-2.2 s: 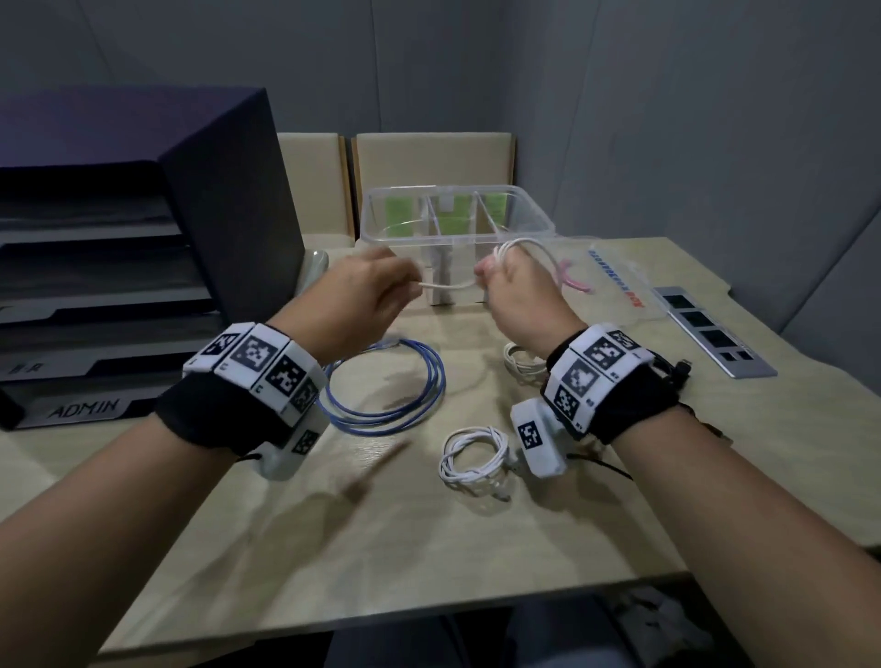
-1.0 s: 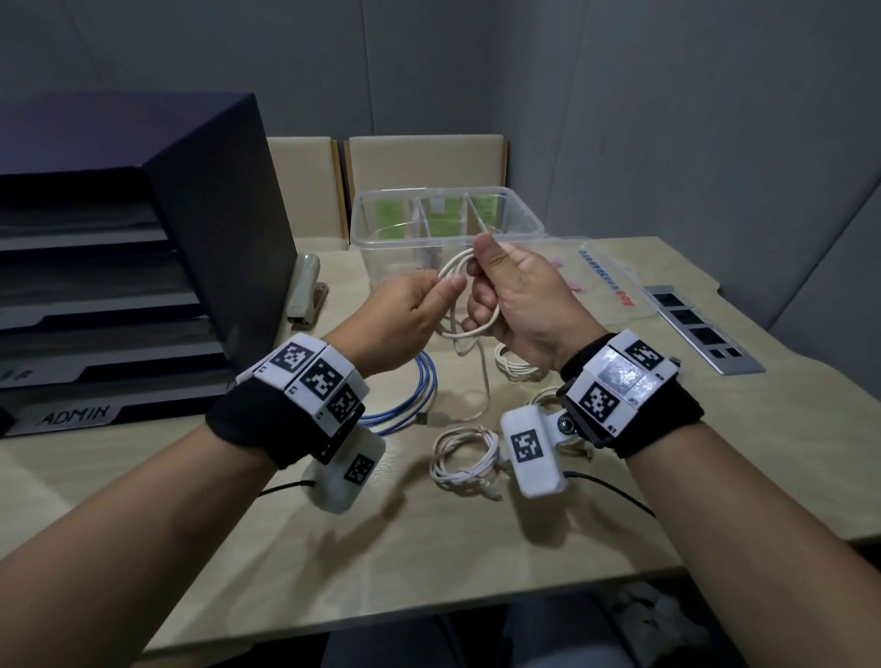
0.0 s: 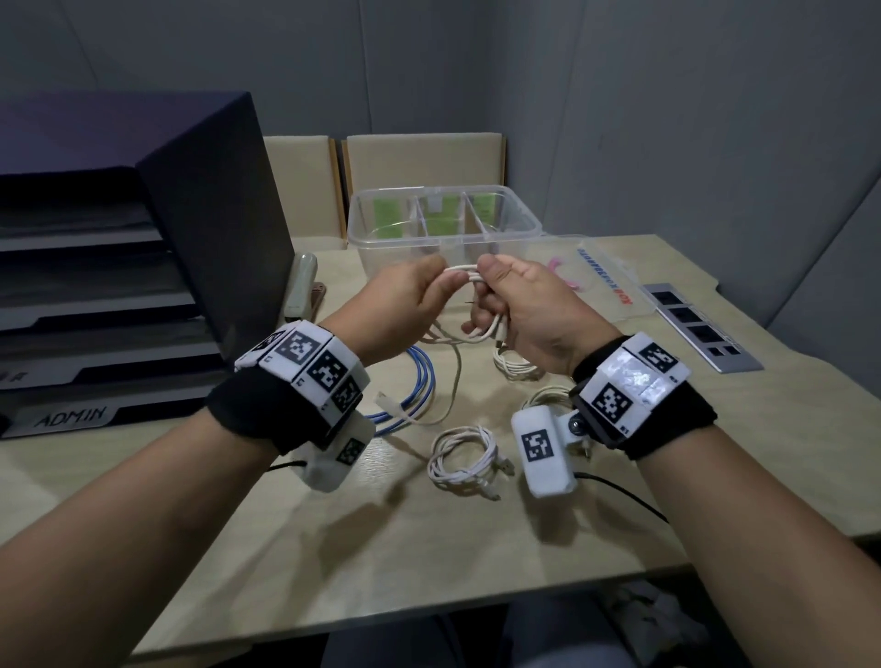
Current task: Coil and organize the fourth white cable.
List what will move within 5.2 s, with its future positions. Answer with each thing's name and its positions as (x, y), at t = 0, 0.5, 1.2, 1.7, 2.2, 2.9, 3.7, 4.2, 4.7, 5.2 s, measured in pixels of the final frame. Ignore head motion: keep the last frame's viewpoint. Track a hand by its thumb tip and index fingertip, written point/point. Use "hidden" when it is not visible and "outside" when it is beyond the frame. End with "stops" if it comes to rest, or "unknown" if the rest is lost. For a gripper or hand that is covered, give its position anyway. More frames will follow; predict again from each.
white USB cable: (464, 303) (465, 292) (507, 270) (462, 298) (469, 290) (459, 299) (453, 310) (465, 294) (464, 304) (470, 299)
left hand: (461, 268)/(443, 296) (434, 246)/(446, 303) (443, 301)/(443, 318) (425, 247)/(433, 273) (430, 243)/(443, 264) (430, 238)/(438, 264) (426, 273)/(422, 280) (452, 262)/(459, 296) (460, 317)/(473, 324) (448, 329)/(430, 318)
right hand: (476, 258)/(472, 283) (490, 240)/(492, 273) (501, 261)/(499, 272) (464, 259)/(469, 279) (485, 246)/(480, 268) (469, 286)/(450, 276) (467, 296)/(449, 280) (481, 272)/(465, 269) (475, 284)/(462, 270) (484, 278)/(473, 250)

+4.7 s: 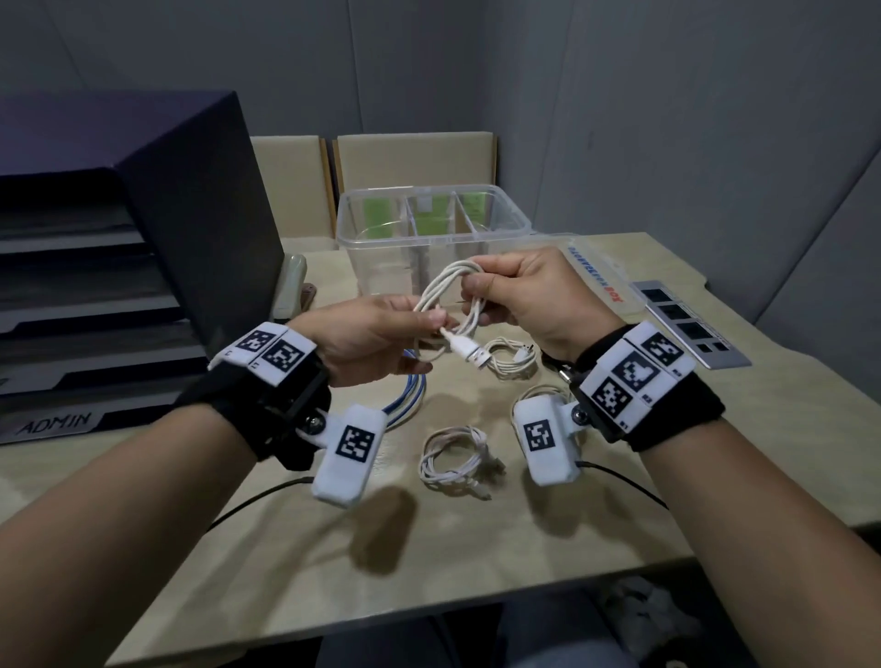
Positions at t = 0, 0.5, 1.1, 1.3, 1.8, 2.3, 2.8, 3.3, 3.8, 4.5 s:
white USB cable: (452, 303) (458, 298) (462, 302) (466, 304) (464, 286) (456, 274) (465, 279) (451, 283) (452, 281) (466, 256)
left hand: (447, 317)/(461, 323) (437, 329)/(418, 318) (433, 315)/(435, 328) (450, 313)/(446, 314) (400, 274)/(400, 283) (437, 279)/(437, 281) (444, 309)/(450, 295) (434, 286)/(438, 287) (429, 279)/(428, 278) (452, 273)/(450, 265)
right hand: (462, 283)/(450, 269) (471, 277)/(461, 249) (475, 281)/(461, 258) (480, 285)/(464, 264) (489, 277)/(475, 265) (481, 267)/(466, 250) (479, 265)/(469, 246) (474, 274)/(461, 256) (472, 281)/(462, 259) (484, 253)/(477, 236)

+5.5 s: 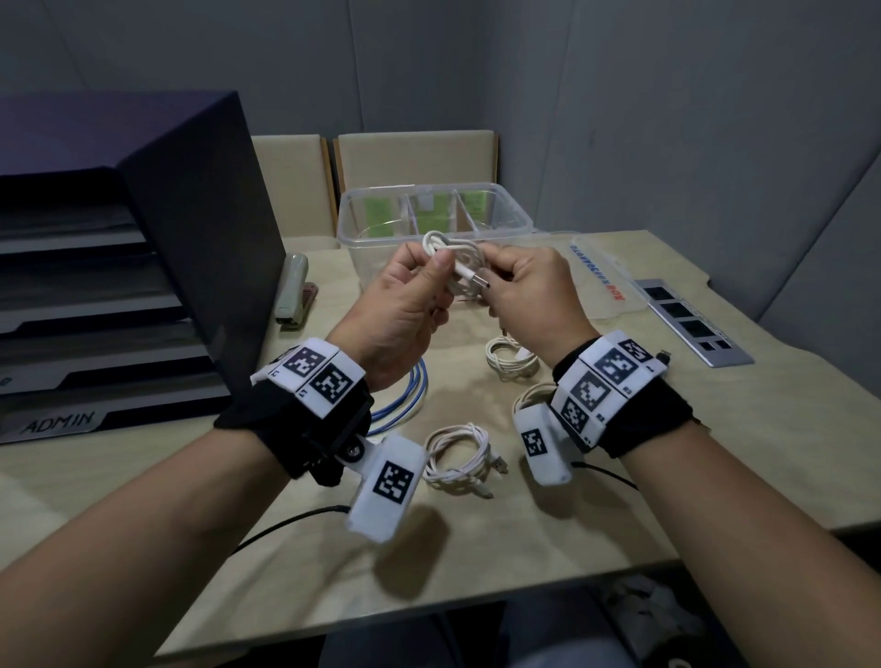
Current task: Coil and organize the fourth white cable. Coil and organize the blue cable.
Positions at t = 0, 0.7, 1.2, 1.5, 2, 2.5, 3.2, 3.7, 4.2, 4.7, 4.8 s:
white USB cable: (454, 260) (457, 271) (462, 267) (462, 266) (460, 281) (455, 296) (461, 288) (460, 297) (463, 356) (462, 387) (460, 386)
blue ethernet cable: (403, 395) (403, 395) (403, 395) (403, 395) (403, 395) (403, 395) (403, 395) (403, 395) (403, 395) (355, 388) (347, 385)
left hand: (452, 256)/(438, 266) (438, 271)/(427, 271) (472, 276)/(480, 264) (463, 259)/(474, 251) (456, 276)/(464, 284) (456, 309)/(456, 305) (438, 259)/(462, 301) (451, 282)/(482, 325) (423, 375)/(393, 393) (360, 399)/(350, 396) (359, 377)/(350, 377)
right hand: (471, 268)/(456, 249) (478, 277)/(466, 258) (466, 277)/(459, 256) (474, 273)/(465, 261) (485, 277)/(469, 276) (482, 285)/(471, 286) (483, 277)/(474, 276) (480, 287)/(482, 284) (484, 350)/(486, 345) (492, 378)/(490, 372) (481, 365)/(482, 360)

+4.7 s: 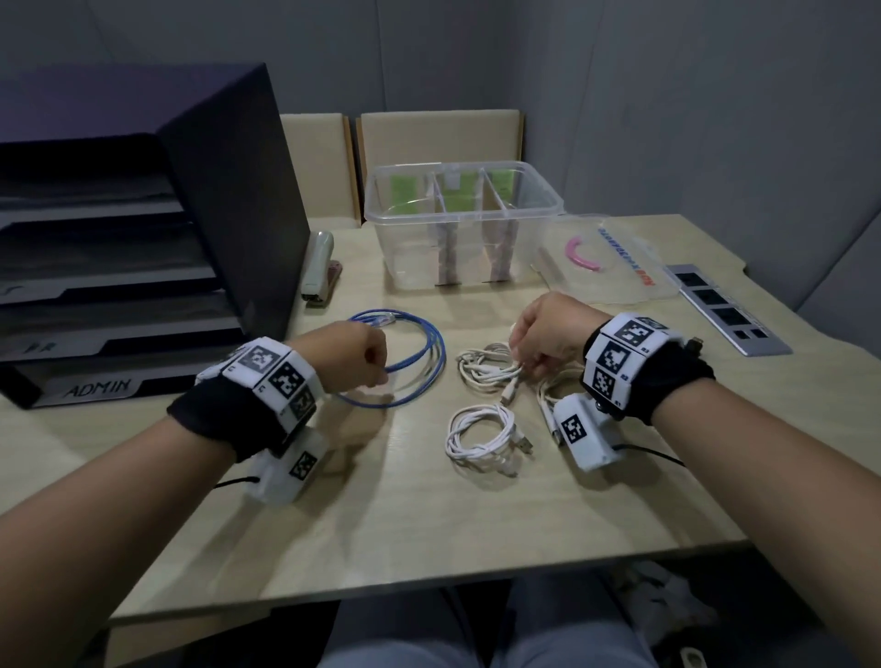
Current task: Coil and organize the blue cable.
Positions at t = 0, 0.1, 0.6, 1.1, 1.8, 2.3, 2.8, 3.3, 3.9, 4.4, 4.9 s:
white USB cable: (487, 368) (468, 364) stops
blue ethernet cable: (392, 358) (385, 353) (383, 362) (370, 372) (371, 339) (372, 334) (383, 326) (399, 341) (435, 336) (408, 309) (403, 305)
left hand: (386, 375)/(376, 372) (385, 354)/(377, 353) (366, 411)/(363, 400) (330, 357)/(324, 346) (338, 311)/(338, 319) (341, 287)/(338, 289) (374, 301)/(380, 298) (388, 218)/(400, 226) (466, 374)/(470, 370) (383, 185)/(407, 218) (361, 223)/(377, 241)
right hand: (518, 360)/(516, 354) (507, 346)/(508, 341) (437, 322)/(441, 321) (439, 337)/(443, 330) (460, 307)/(465, 309) (444, 280)/(446, 285) (424, 202)/(429, 219) (413, 229)/(413, 220) (467, 199)/(448, 204) (446, 227)/(424, 236) (462, 183)/(462, 219)

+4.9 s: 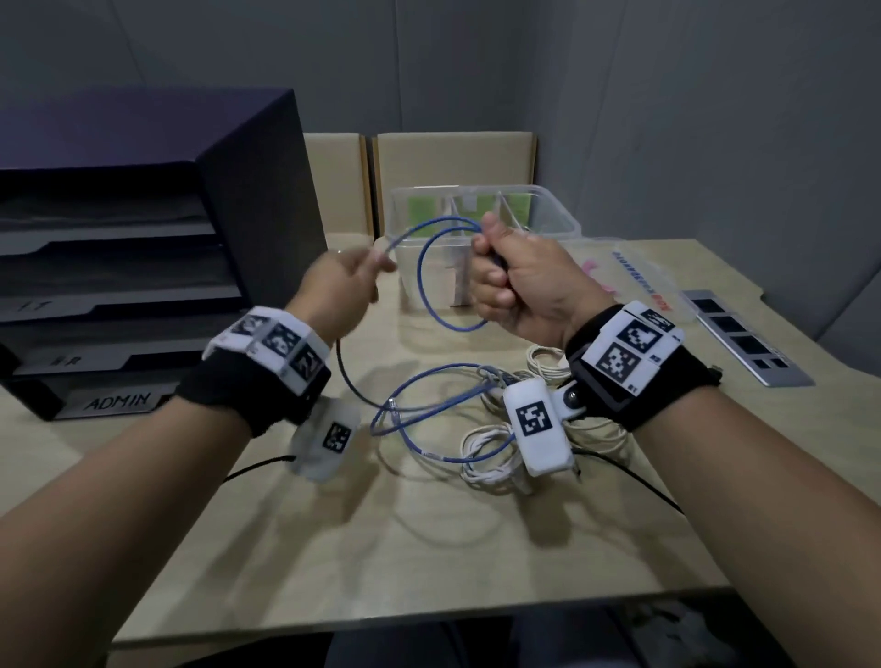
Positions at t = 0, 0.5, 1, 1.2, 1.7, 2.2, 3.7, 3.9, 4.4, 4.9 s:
blue ethernet cable: (438, 344) (443, 369) (414, 361) (479, 286) (442, 311) (436, 310) (435, 268) (444, 281) (447, 270) (437, 267)
left hand: (383, 248)/(398, 266) (435, 378)/(448, 360) (408, 269)/(399, 258) (399, 227)/(426, 265) (341, 239)/(357, 256) (400, 266)/(387, 169) (389, 211)/(405, 245) (410, 229)/(415, 265) (412, 237)/(426, 265) (413, 245)/(406, 228)
right hand: (485, 213)/(484, 248) (507, 204)/(493, 217) (413, 289)/(437, 316) (439, 266)/(460, 304) (440, 200)/(458, 263) (455, 174)/(497, 250) (449, 269)/(448, 258) (460, 239)/(464, 258) (483, 191)/(478, 238) (472, 223)/(465, 236)

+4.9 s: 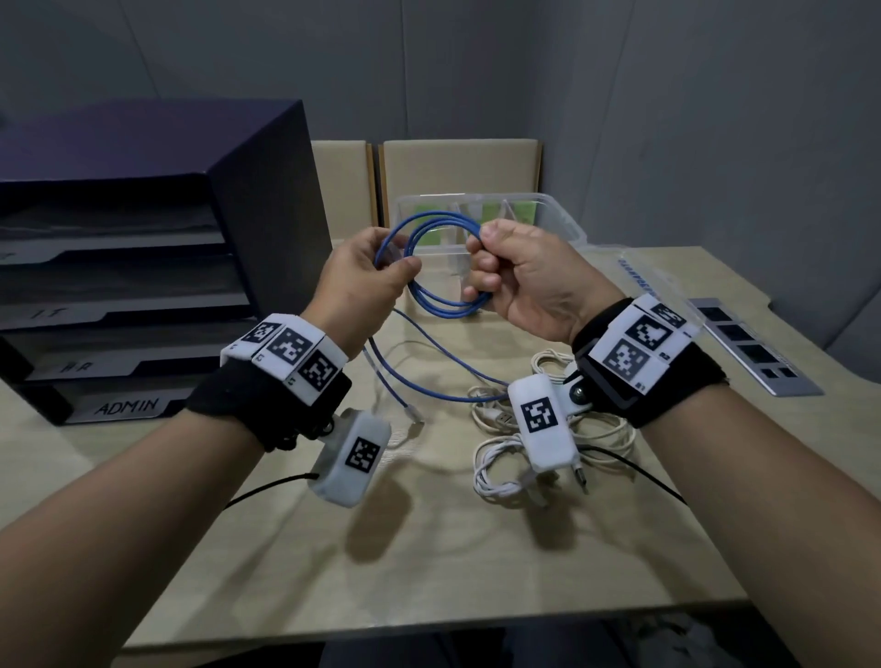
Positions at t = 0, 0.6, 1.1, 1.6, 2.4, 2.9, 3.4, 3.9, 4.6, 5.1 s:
blue ethernet cable: (443, 275) (449, 301) (439, 278) (415, 351) (428, 266) (468, 245) (538, 257) (535, 219) (506, 271) (506, 256)
left hand: (420, 253)/(413, 237) (434, 265)/(434, 216) (395, 208)/(409, 247) (445, 260)/(432, 292) (404, 194)/(398, 241) (420, 268)/(426, 275) (477, 379)/(500, 359) (483, 332)/(518, 339) (421, 186)/(450, 236) (454, 269)/(439, 260)
right hand: (479, 232)/(472, 245) (470, 230)/(479, 264) (474, 245)/(458, 266) (445, 283)/(428, 324) (474, 230)/(458, 253) (510, 173)/(510, 204) (562, 172)/(548, 188) (543, 194)/(537, 209) (522, 210)/(531, 271) (546, 185)/(554, 246)

